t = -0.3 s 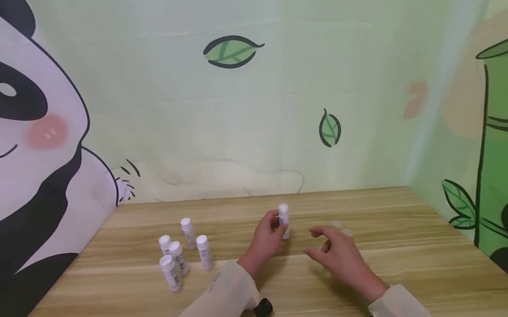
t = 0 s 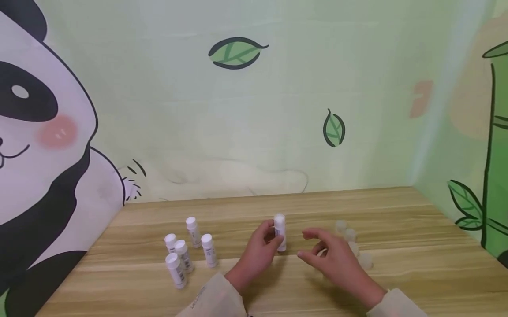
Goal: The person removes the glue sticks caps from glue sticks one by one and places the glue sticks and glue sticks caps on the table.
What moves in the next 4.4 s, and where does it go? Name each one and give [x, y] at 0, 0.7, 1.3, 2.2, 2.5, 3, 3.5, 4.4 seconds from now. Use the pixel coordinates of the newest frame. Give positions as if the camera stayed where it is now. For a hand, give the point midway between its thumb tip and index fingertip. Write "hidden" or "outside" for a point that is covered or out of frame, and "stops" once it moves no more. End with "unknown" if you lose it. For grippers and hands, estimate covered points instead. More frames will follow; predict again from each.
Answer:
white glue stick: [280, 233] [277, 269] [276, 287] [277, 289] [277, 292] [269, 287] [236, 280] [208, 280]
translucent glue stick cap: [279, 219] [275, 254] [275, 272] [277, 272] [280, 264] [287, 261] [314, 266] [343, 275]
left hand: [278, 223] [276, 257] [276, 274] [276, 274] [276, 276] [267, 273] [236, 267] [213, 267]
right hand: [292, 236] [272, 255] [267, 267] [267, 265] [271, 259] [277, 252] [302, 258] [329, 268]

